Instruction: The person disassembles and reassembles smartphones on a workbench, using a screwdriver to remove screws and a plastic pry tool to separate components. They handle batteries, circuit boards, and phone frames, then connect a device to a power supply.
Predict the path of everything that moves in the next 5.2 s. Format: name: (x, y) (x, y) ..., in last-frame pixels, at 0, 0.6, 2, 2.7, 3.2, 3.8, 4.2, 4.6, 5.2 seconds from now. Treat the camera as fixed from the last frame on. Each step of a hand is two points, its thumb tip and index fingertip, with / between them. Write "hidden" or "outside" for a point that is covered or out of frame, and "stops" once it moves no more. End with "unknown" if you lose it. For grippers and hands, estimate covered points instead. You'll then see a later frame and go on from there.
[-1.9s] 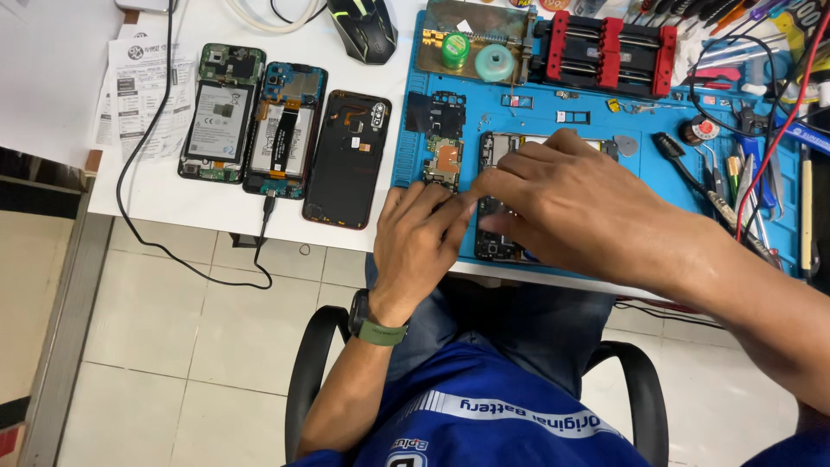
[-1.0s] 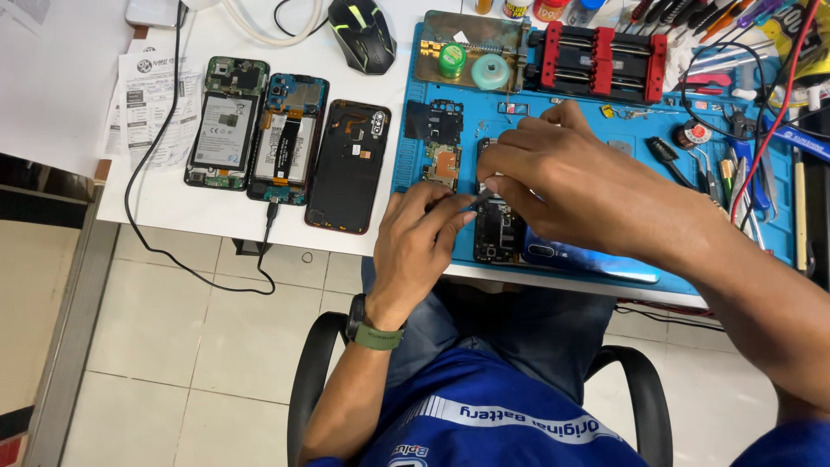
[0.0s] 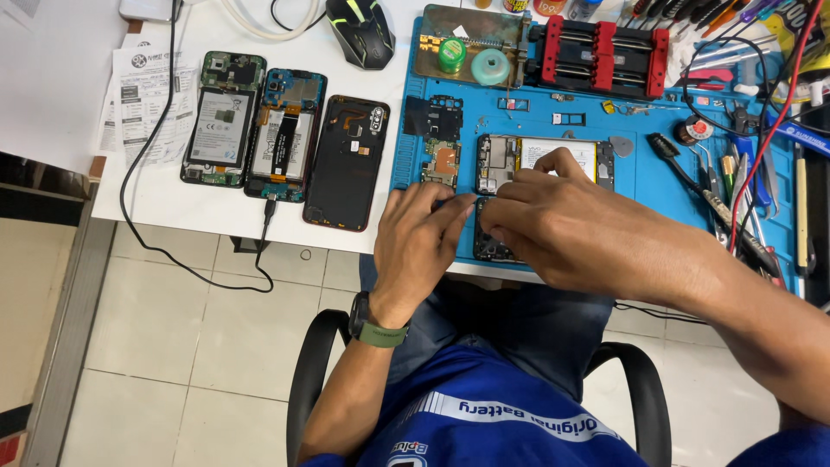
left hand: (469, 209)/(473, 195) (463, 246)/(481, 229) (483, 259)/(483, 235) (477, 249)/(472, 245) (461, 198)/(461, 196) (470, 221)/(478, 200) (489, 262)/(484, 219) stops
right hand: (491, 229)/(516, 242) (490, 240)/(458, 219) (494, 238)/(477, 233) (497, 234)/(502, 236) (509, 239)/(525, 239) (505, 239)/(518, 239) (500, 252)/(460, 233) (493, 244)/(472, 229) (480, 259)/(484, 227)

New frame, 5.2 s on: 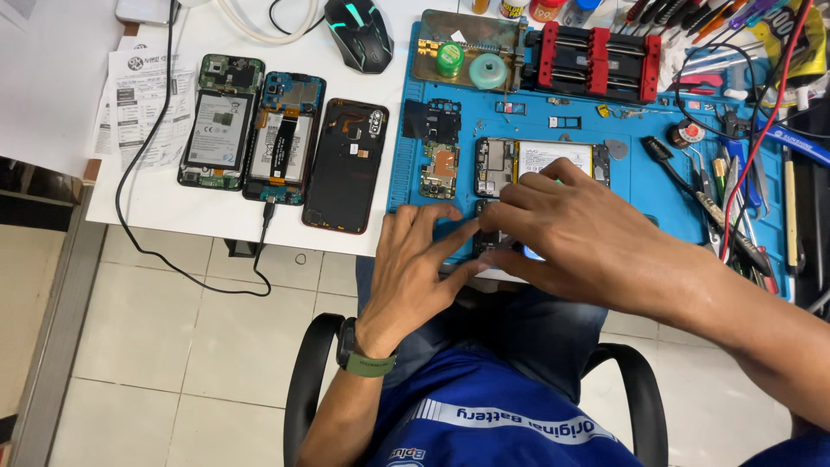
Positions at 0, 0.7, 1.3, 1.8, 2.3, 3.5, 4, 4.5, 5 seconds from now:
left hand: (488, 261)/(483, 221) (490, 263)/(486, 235) (493, 265)/(491, 241) (487, 253)/(484, 250) (464, 207)/(464, 196) (505, 263)/(505, 236) stops
right hand: (481, 260)/(485, 228) (509, 249)/(530, 255) (508, 245)/(530, 252) (512, 241)/(536, 252) (536, 244)/(555, 254) (532, 242)/(556, 256) (532, 257)/(506, 238) (520, 269)/(508, 229) (517, 250)/(523, 245)

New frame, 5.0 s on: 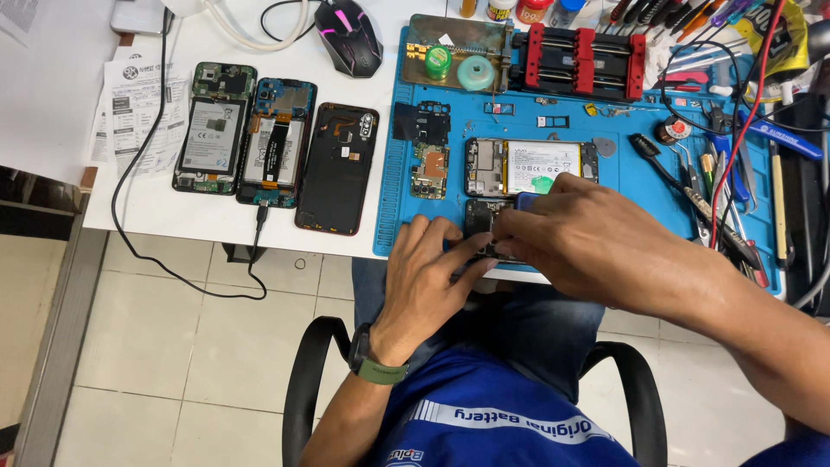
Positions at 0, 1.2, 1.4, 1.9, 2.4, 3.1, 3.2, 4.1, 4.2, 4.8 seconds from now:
precision screwdriver with red cap: hidden (518, 235) (534, 217) (623, 139) (562, 199) (544, 207) (544, 207) (524, 217) (525, 217) (533, 209)
left hand: (495, 262)/(490, 235) (490, 244)/(486, 240) (461, 220)/(460, 210) (462, 211)/(462, 194) (462, 212)/(463, 193) (458, 210)/(463, 196) (458, 210)/(463, 197) (475, 217)/(470, 207) stops
right hand: (504, 248)/(509, 243) (523, 236)/(521, 236) (541, 215)/(533, 206) (660, 119)/(665, 138) (576, 185)/(606, 135) (543, 196)/(559, 151) (541, 196)/(558, 151) (533, 216)/(510, 161) (534, 218)/(510, 157) (508, 231)/(505, 186)

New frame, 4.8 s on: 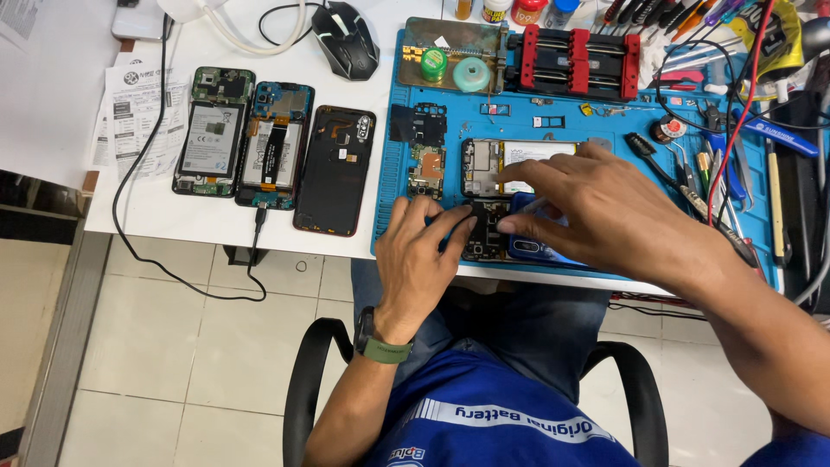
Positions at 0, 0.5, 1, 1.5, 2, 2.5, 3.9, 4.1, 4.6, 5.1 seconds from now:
precision screwdriver with red cap: (529, 209) hidden hidden hidden (514, 212) (505, 201) (480, 198) (484, 193) (520, 193) (548, 198)
left hand: (471, 216)/(468, 207) (471, 216)/(468, 207) (471, 217)/(466, 207) (471, 216)/(470, 208) (476, 220)/(479, 210) (465, 213)/(465, 212) (462, 211)/(460, 202) (454, 210)/(453, 199) (463, 210)/(462, 190) (494, 212)/(492, 196)
right hand: (505, 231)/(502, 186) (516, 206)/(517, 199) (509, 204)/(538, 208) (511, 209)/(518, 204) (518, 208)/(515, 209) (516, 196)/(506, 192) (488, 184)/(486, 191) (497, 181)/(487, 182) (537, 181)/(531, 182) (534, 211)/(529, 178)

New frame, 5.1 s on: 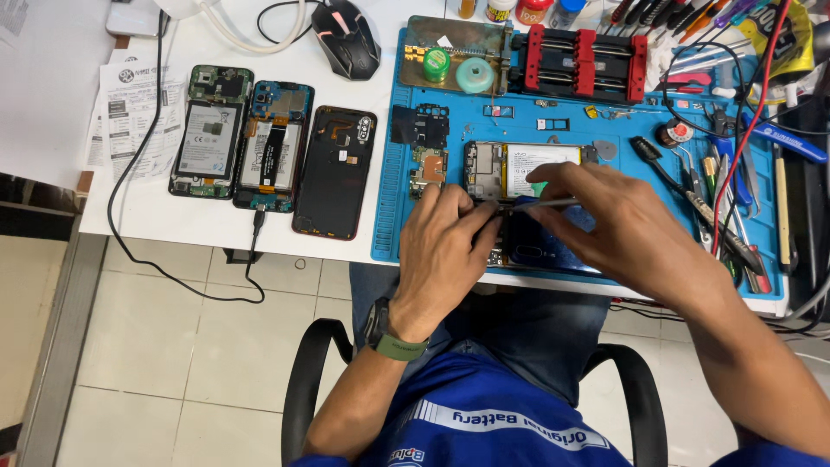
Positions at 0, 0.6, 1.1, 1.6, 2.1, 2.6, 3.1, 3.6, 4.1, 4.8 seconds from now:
precision screwdriver with red cap: (551, 204) (555, 201) (554, 201) (555, 202) (557, 199) (585, 184) (551, 180) (541, 161) (545, 165) (649, 210)
left hand: (496, 216)/(494, 200) (493, 213)/(498, 195) (487, 210)/(496, 195) (490, 208)/(493, 199) (492, 205)/(495, 193) (455, 204)/(448, 199) (477, 218)/(477, 218) (494, 226)/(487, 212) (494, 225)/(487, 213) (494, 230)/(488, 205)
right hand: (537, 217)/(533, 183) (546, 203)/(547, 190) (552, 196)/(553, 189) (549, 199)/(551, 192) (556, 192)/(561, 185) (587, 161)/(607, 139) (548, 162)/(560, 137) (532, 142)/(536, 124) (545, 138)/(548, 139) (604, 221)/(618, 158)

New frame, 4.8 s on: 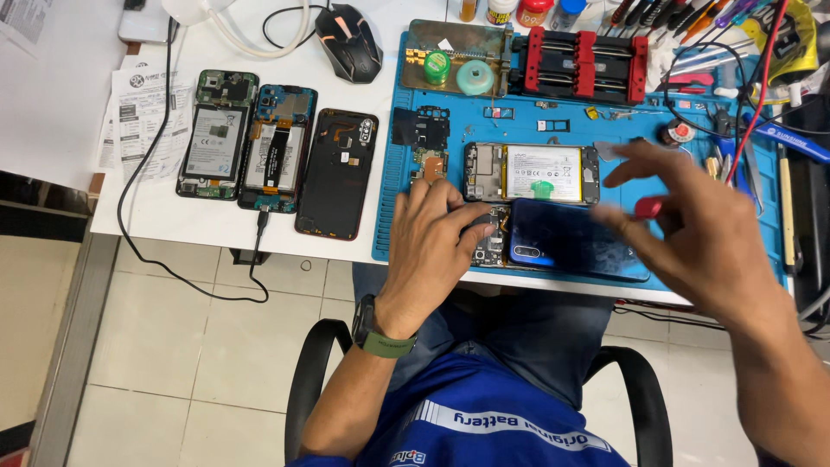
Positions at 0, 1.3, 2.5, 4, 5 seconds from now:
precision screwdriver with red cap: (646, 209) hidden (705, 256) (525, 263) (724, 228)
blue phone back cover with black inside: (578, 240) (677, 200) (653, 211) stops
black plastic motherboard cover: (489, 237) (489, 237) (489, 237) (486, 233) (659, 210)
left hand: (493, 230)/(487, 204) (490, 228)/(485, 205) (486, 224)/(484, 204) (483, 270)/(464, 183) (487, 260)/(465, 186)
right hand: (601, 220)/(615, 157) (709, 237)/(670, 232) (681, 252)/(700, 219) (508, 240)/(509, 230) (692, 217)/(699, 204)

